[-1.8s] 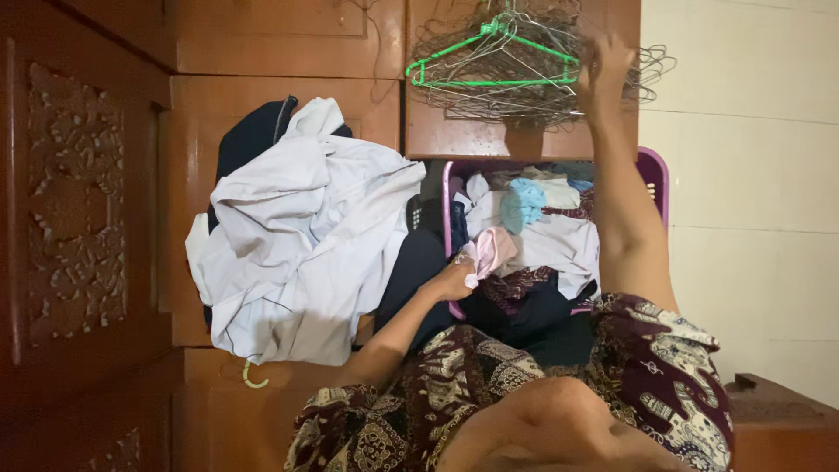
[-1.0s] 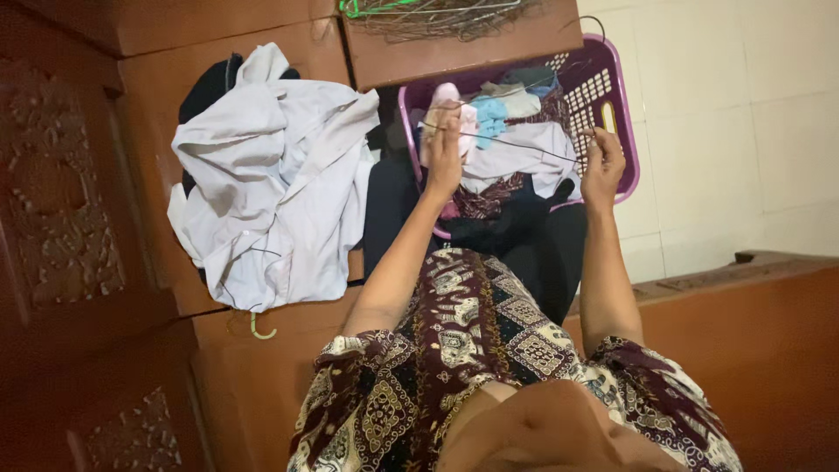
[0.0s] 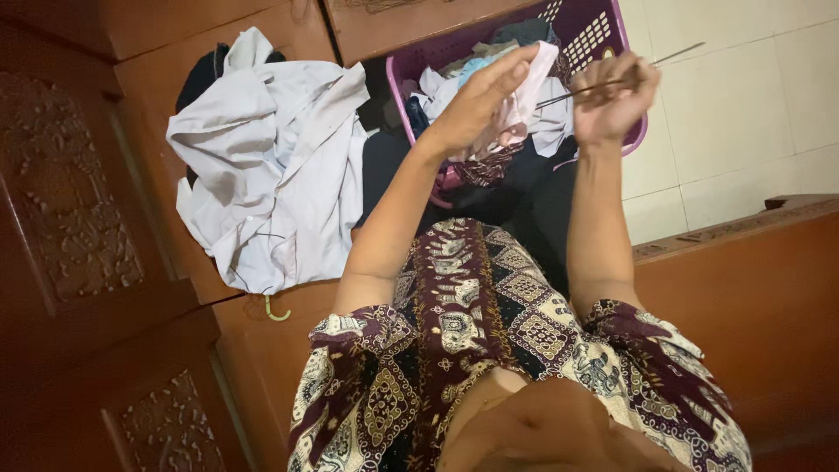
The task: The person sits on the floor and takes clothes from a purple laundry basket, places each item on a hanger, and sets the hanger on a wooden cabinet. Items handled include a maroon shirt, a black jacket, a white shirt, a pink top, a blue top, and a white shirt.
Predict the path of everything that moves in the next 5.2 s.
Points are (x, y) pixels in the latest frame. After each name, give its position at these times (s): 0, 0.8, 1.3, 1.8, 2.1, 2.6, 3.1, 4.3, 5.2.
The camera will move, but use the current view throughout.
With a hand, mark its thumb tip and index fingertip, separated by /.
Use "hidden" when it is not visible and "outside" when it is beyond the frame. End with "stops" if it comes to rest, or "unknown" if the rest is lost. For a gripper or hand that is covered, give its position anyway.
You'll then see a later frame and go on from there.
pink cartoon-print top: (522, 94) (524, 102) (507, 101) (440, 74) (337, 92) (285, 158) (280, 178) stops
light blue top: (478, 64) (478, 64) (478, 64) (478, 64) (478, 64) (478, 64) (478, 64) (497, 26) (505, 73)
dark wire hanger: (583, 90) (549, 78) (518, 81) (425, 76) (268, 142) (262, 221) (257, 216) stops
left hand: (516, 72)/(540, 55) (472, 100)/(459, 52) (449, 90)/(445, 82) (335, 122)/(340, 121) (268, 193)/(292, 190) (287, 237)/(301, 223) (274, 232)/(252, 241) (454, 90)/(459, 70) (493, 63)/(492, 38)
right hand: (647, 57)/(620, 90) (587, 41)/(567, 71) (581, 22)/outside (475, 85)/(463, 67) (385, 64)/(375, 51) (275, 112)/(268, 101) (372, 57)/(369, 50) (519, 39)/(518, 38) (503, 56)/(496, 35)

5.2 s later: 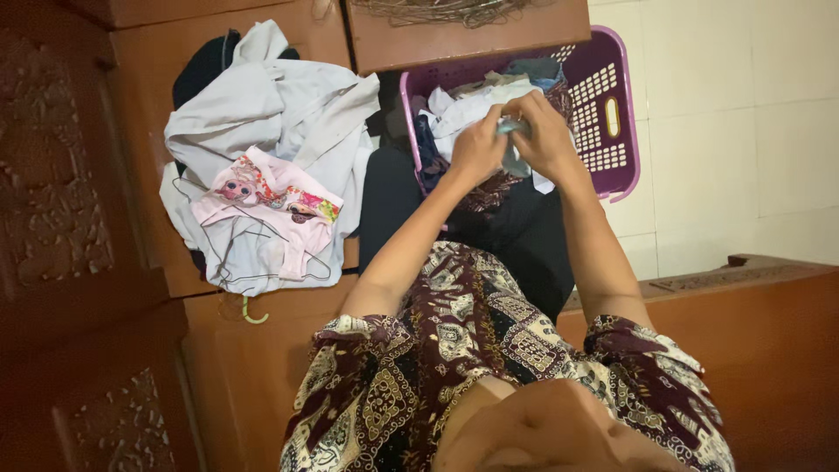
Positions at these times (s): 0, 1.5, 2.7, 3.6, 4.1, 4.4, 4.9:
light blue top: (513, 142) (453, 121) (498, 137) (498, 146) (499, 134) (525, 149) (537, 142)
gray wire hanger: hidden outside (676, 95) (551, 112) (541, 112) (556, 117) (576, 97)
left hand: (502, 131)/(503, 108) (473, 126)/(466, 121) (505, 121)/(507, 107) (427, 83)/(429, 66) (416, 70)/(417, 59) (453, 86)/(448, 54) (465, 109)/(453, 73)
right hand: (514, 130)/(511, 111) outside (708, 98)/(674, 116) (603, 114)/(590, 137) (563, 120)/(566, 137) (581, 93)/(575, 128) (633, 89)/(622, 124)

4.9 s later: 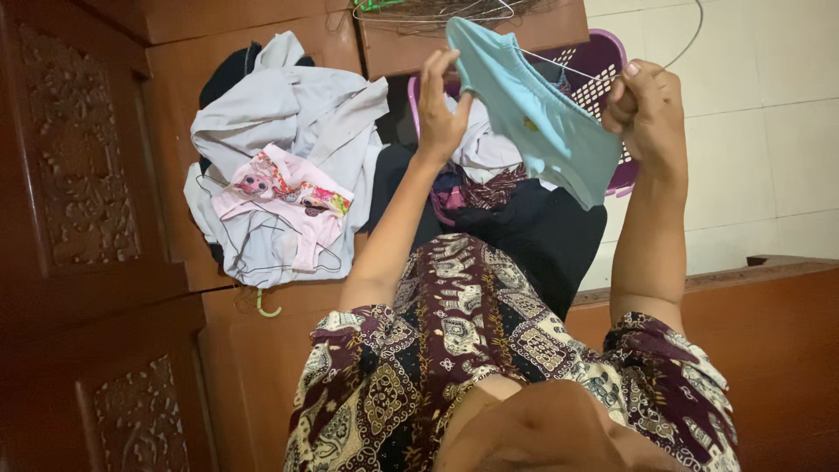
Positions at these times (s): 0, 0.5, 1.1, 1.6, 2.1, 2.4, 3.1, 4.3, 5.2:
light blue top: (537, 115) (521, 114) (528, 150) (523, 130) (552, 74) (554, 77) (559, 86) (554, 92) (497, 104)
gray wire hanger: (577, 73) (577, 90) (564, 117) (565, 107) (596, 31) (599, 40) (575, 62) (562, 75) (482, 102)
left hand: (470, 91)/(457, 55) (426, 62)/(434, 36) (446, 98)/(452, 100) (457, 74)/(464, 60) (512, 137)/(519, 140) (514, 129)/(517, 148) (522, 172)/(522, 174) (462, 98)/(456, 100) (467, 117)/(468, 118)
right hand: (633, 62)/(624, 97) (628, 81)/(626, 113) (607, 102)/(615, 129) (596, 86)/(603, 115) (657, 2)/(635, 31) (675, 5)/(648, 32) (657, 20)/(639, 41) (601, 31)/(595, 53) (559, 86)/(569, 54)

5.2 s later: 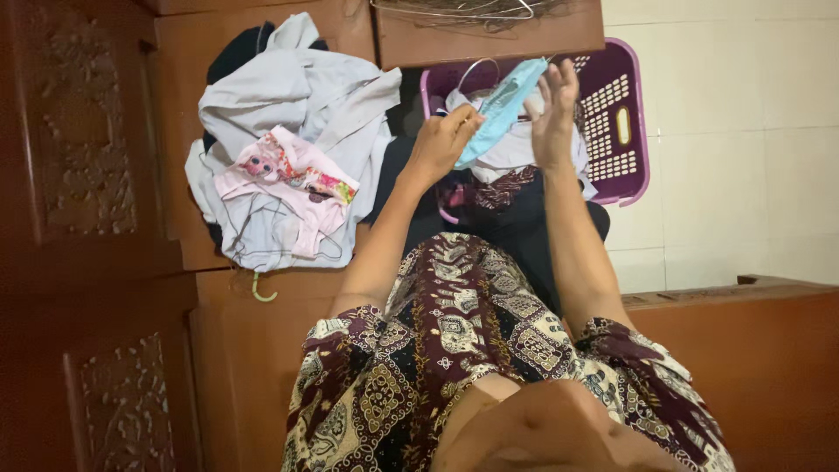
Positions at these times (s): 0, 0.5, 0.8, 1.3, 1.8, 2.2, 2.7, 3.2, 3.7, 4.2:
light blue top: (502, 109) (389, 119) (334, 140) (303, 165) (290, 174) stops
white shirt: (511, 147) (511, 147) (511, 147) (511, 147) (511, 147) (511, 147) (551, 106) (548, 92) (569, 103) (565, 108)
gray wire hanger: (492, 105) (384, 150) (333, 176) (298, 199) (288, 188) (280, 178) (269, 165) stops
left hand: (477, 118)/(477, 120) (342, 156)/(345, 162) (299, 196)/(305, 196) (279, 210)/(282, 209) (314, 184)/(297, 181) (448, 120)/(450, 111) (463, 128)/(466, 116) (511, 133)/(501, 124) (518, 72)/(521, 65) (620, 76)/(632, 47)
right hand: (566, 94)/(576, 64) (406, 137)/(398, 92) (345, 131)/(329, 99) (315, 151)/(294, 128) (445, 107)/(441, 99) (557, 132)/(558, 125) (529, 131)/(526, 125) (582, 77)/(580, 76) (630, 91)/(629, 90) (593, 86)/(595, 42)

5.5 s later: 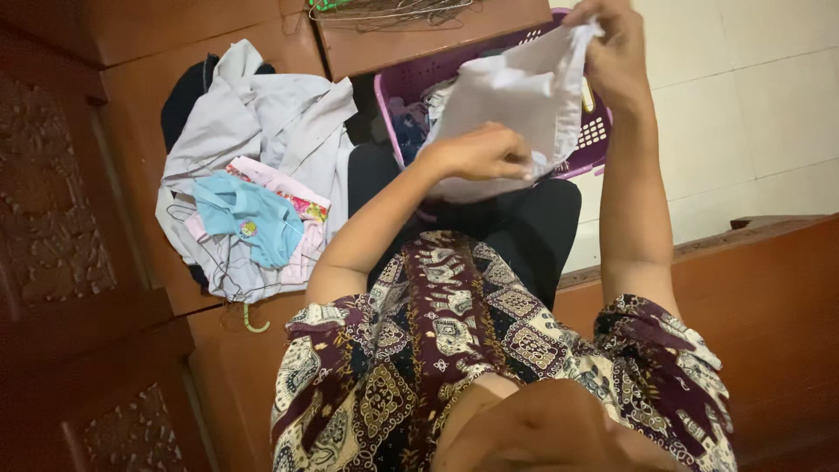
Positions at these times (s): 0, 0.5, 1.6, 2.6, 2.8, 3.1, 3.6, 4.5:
white shirt: (514, 111) (468, 149) (464, 121) (467, 124) (457, 129) (458, 133) (442, 125) (437, 107)
white wire hanger: hidden hidden outside outside (447, 17) (432, 32) (491, 38) (530, 95)
left hand: (525, 169)/(523, 159) (489, 104)/(489, 87) (433, 108)/(426, 100) (438, 100)/(434, 95) (437, 92)/(434, 82) (440, 110)/(438, 105) (410, 79)/(418, 72) (445, 28)/(437, 28)
right hand: (568, 40)/(568, 28) (516, 100)/(510, 75) outside outside (528, 37)/(514, 50) (493, 36)/(481, 48) (586, 50)/(571, 62) (599, 113)/(580, 123)

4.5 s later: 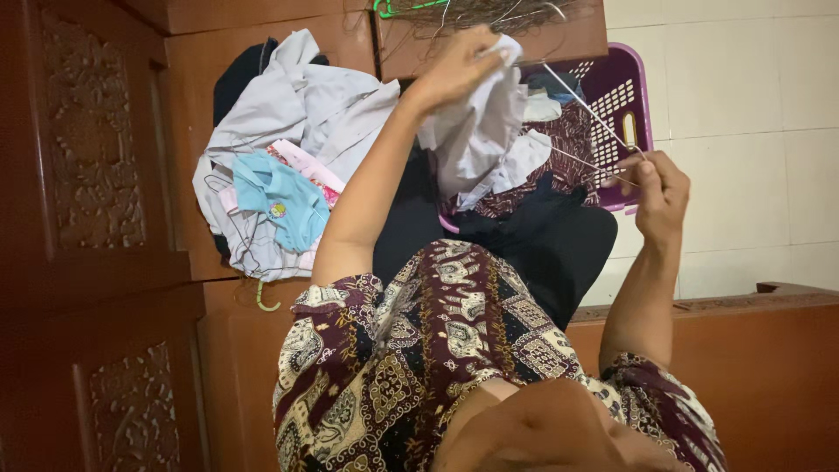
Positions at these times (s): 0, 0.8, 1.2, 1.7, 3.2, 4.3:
white shirt: (482, 128) (474, 143) (491, 126) (527, 106) (523, 144) (512, 159)
white wire hanger: (577, 131) (513, 115) (506, 84) (517, 54) (537, 103) (524, 131)
left hand: (505, 56)/(497, 55) (514, 112)/(530, 95) (480, 86)/(485, 76) (489, 58)/(500, 22) (544, 115)/(548, 109) (530, 143)/(535, 139)
right hand: (644, 160)/(622, 166) (531, 137)/(529, 101) (578, 89)/(577, 94) (603, 81)/(604, 83) (571, 116)/(575, 121) (550, 140)/(558, 131)

